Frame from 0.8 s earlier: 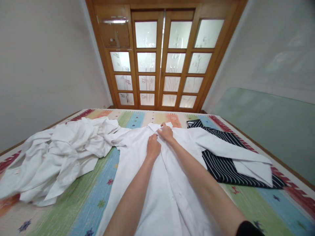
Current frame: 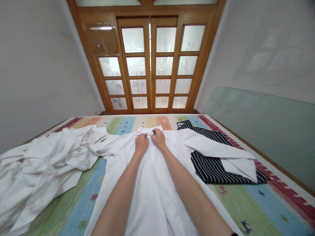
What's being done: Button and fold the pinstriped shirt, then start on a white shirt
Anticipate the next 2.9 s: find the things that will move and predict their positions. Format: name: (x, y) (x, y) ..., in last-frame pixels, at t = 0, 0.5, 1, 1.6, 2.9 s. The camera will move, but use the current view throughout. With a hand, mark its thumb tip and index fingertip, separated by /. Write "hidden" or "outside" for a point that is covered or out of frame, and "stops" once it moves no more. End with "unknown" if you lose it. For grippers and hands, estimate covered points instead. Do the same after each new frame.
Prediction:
left hand: (146, 138)/(148, 135) (148, 134)/(149, 135) (149, 133)/(150, 133) stops

